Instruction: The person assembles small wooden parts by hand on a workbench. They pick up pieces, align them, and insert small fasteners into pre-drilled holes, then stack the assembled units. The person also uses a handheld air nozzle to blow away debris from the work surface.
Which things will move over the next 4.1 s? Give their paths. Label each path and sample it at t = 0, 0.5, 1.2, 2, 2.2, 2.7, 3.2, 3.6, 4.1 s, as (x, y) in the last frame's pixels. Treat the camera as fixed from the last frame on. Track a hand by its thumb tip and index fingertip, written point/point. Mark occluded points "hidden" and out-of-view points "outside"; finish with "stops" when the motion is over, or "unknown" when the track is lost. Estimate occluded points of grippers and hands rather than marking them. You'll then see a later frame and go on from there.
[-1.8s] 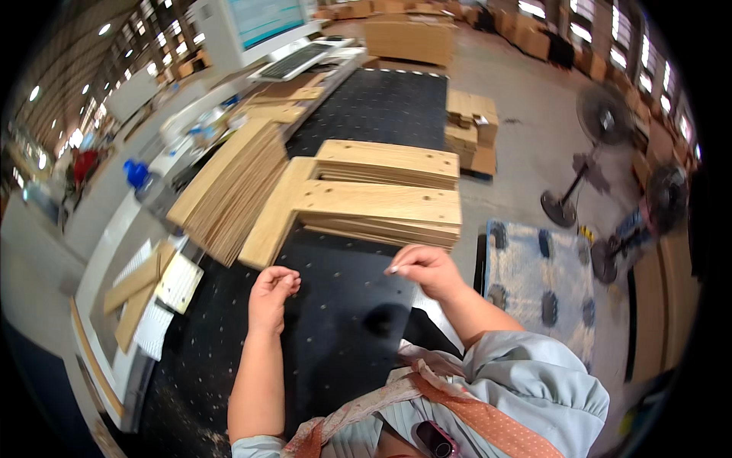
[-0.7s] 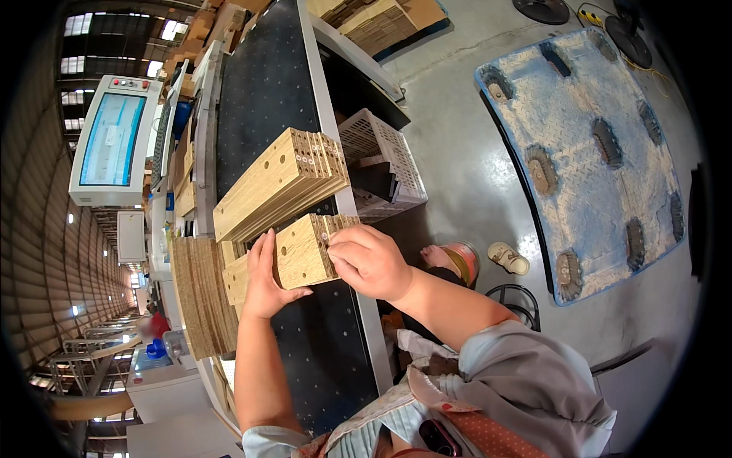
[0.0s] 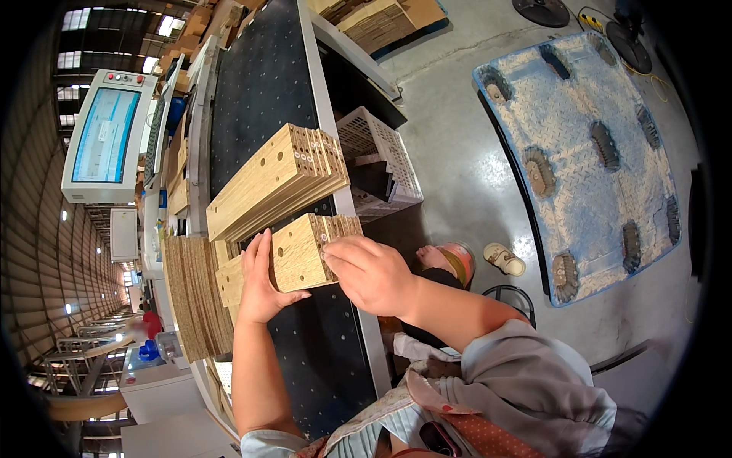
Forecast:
stack of drilled wooden boards: (291, 256) (291, 256) (291, 256) (291, 256) (291, 256) (309, 237) (294, 249) stops
left hand: (312, 299)/(265, 230) (311, 294)/(271, 229) (311, 278)/(273, 222) (318, 275)/(277, 217) (319, 280)/(278, 221) (230, 284)/(230, 278) (231, 281)/(242, 273) (226, 282)/(239, 270) (220, 287)/(235, 272)
right hand: (343, 274)/(328, 257) (362, 273)/(328, 245) (367, 269)/(329, 232) (352, 272)/(335, 222) (340, 282)/(343, 225) (358, 243)/(370, 196) (346, 244)/(366, 198) (349, 222)/(360, 193) (356, 225)/(361, 200)

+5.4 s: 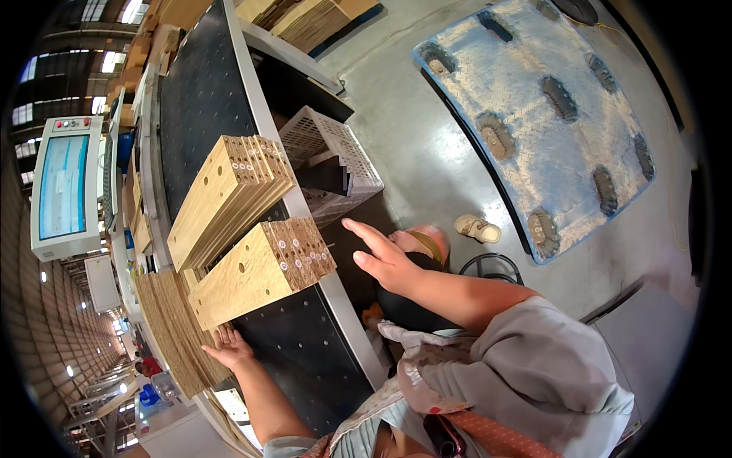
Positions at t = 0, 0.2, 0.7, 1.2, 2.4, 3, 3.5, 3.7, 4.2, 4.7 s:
yellow air nozzle gun: hidden hidden hidden hidden outside outside outside (410, 427) (454, 455) (478, 453)
left hand: (201, 345)/(216, 329) (221, 362)/(230, 352) (289, 398)/(294, 370) (330, 441)/(331, 425) (475, 452)/(477, 450) (486, 411)/(486, 403) outside (421, 437)/(426, 428) outside outside
right hand: (354, 258)/(347, 225) (369, 305)/(367, 303) (312, 410)/(289, 400) (342, 381)/(326, 376) (314, 305)/(305, 304) (312, 300)/(295, 296) (303, 329)/(291, 329) (309, 340)/(298, 341) stops

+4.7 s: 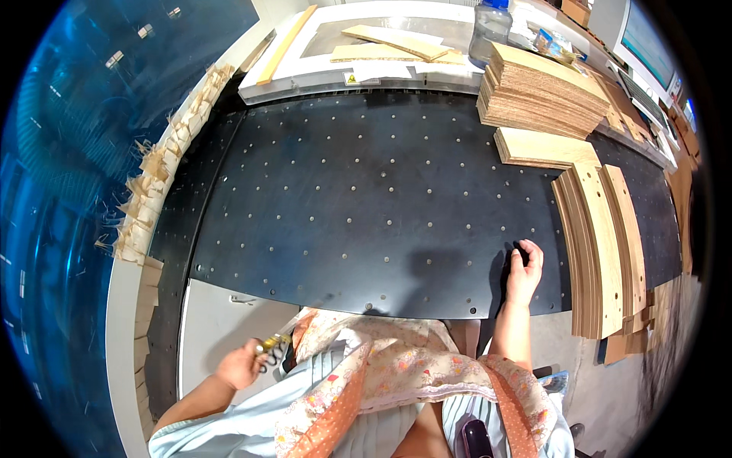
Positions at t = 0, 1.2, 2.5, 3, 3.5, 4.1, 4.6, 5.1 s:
yellow air nozzle gun: (269, 345) (237, 361) hidden hidden hidden hidden hidden hidden
plain wooden plank: (547, 148) (547, 148) (547, 148) (547, 148) (547, 150) (386, 207) (376, 223) (382, 227)
plain wooden plank: hidden hidden hidden hidden (545, 161) (375, 219) (360, 227) (361, 234)
left hand: (266, 357)/(258, 347) (237, 370)/(231, 362) (273, 352)/(281, 356) (460, 196)/(465, 154) (494, 165)/(498, 130) (282, 241)/(294, 198) (336, 251)/(359, 200) (331, 240)/(356, 196)
right hand: (516, 253)/(521, 243) (524, 251)/(527, 243) (523, 241)/(532, 233) (497, 228)/(510, 218) (492, 229)/(504, 220) (499, 223)/(509, 215) (499, 220)/(507, 212) (497, 216)/(504, 209)

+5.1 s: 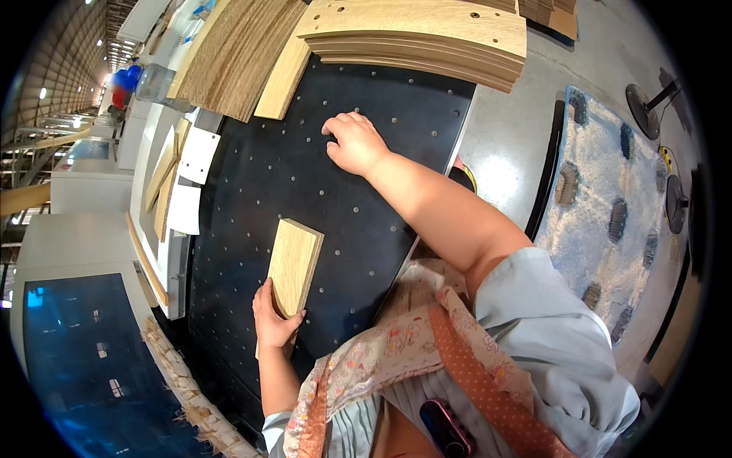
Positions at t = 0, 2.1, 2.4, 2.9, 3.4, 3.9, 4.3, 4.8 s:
plain wooden plank: (291, 281) (248, 296) (209, 299) (274, 301) (287, 297) (298, 294) (293, 292) (284, 280)
plain wooden plank: (307, 286) (322, 304) (322, 308) (324, 310) (315, 294) (319, 295) (309, 293) (306, 276)
left hand: (301, 314)/(269, 279) (251, 293)/(282, 271) (204, 297)/(232, 262) (294, 306)/(284, 275) (317, 315)/(301, 285) (329, 332)/(296, 285) (301, 328)/(295, 295) (299, 317)/(284, 310)
right hand: (332, 145)/(327, 134) (355, 285)/(338, 284) (352, 285)/(335, 283) (352, 285)/(334, 283) (322, 292)/(309, 288) (324, 297)/(322, 291) (300, 289)/(299, 284) (331, 230)/(314, 188)

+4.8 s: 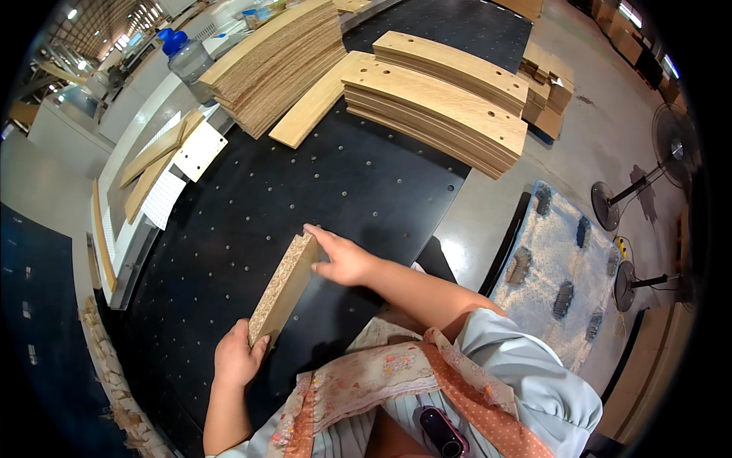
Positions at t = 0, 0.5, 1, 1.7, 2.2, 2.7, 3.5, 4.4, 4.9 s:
plain wooden plank: (271, 298) (267, 305) (262, 306) (292, 328) (289, 327) (286, 325) (235, 302) stops
plain wooden plank: (282, 301) (277, 311) (273, 312) (297, 333) (293, 331) (291, 330) (241, 306) (242, 303) (248, 304)
left hand: (265, 341)/(251, 331) (263, 336)/(246, 332) (261, 333)/(244, 330) (305, 359)/(289, 351) (298, 362)/(273, 327) (296, 361)/(271, 322) (246, 334)/(218, 302) (244, 333)/(216, 301) (238, 332)/(210, 301)
right hand: (317, 264)/(310, 221) (315, 265)/(303, 232) (314, 264)/(302, 231) (323, 326)/(324, 320) (339, 320)/(304, 306) (340, 318)/(293, 306) (358, 244)/(348, 217) (355, 245)/(347, 221) (348, 247)/(341, 224)

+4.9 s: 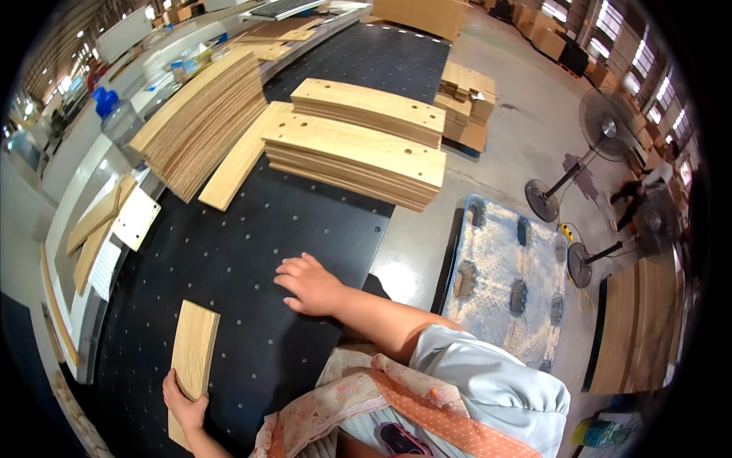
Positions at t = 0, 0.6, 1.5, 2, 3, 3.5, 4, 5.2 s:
plain wooden plank: (192, 366) (193, 358) (196, 340) (196, 330) (197, 309) (194, 327) (197, 370) (197, 374)
plain wooden plank: (207, 369) (207, 361) (212, 344) hidden hidden hidden (203, 373) (202, 375)
right hand: (289, 302)/(278, 281) (288, 301)/(277, 282) (288, 301)/(278, 284) (285, 301)/(279, 283) (276, 304)/(274, 286) (279, 304)/(277, 287) (291, 299)/(285, 280) (304, 290)/(293, 273)

